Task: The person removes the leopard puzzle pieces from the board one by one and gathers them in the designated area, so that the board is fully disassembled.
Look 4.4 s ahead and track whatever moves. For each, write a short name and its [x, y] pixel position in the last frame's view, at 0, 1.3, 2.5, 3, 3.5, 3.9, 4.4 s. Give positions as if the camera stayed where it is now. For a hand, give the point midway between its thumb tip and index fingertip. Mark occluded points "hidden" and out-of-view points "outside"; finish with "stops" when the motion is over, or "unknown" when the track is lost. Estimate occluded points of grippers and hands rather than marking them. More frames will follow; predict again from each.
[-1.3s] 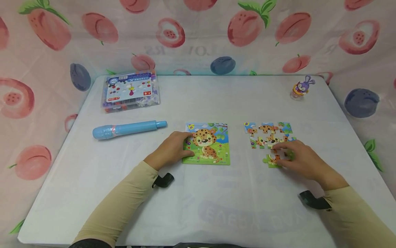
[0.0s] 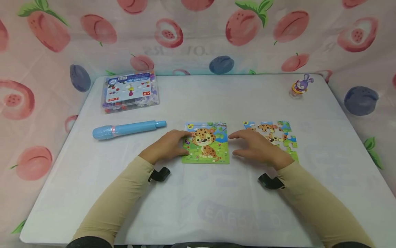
green corner puzzle piece: [190, 156] [190, 156] [193, 153] [207, 148] [232, 148] [246, 152] hidden
right hand: [232, 146] [198, 153] [195, 153] [210, 147] [236, 147] [249, 152] unknown

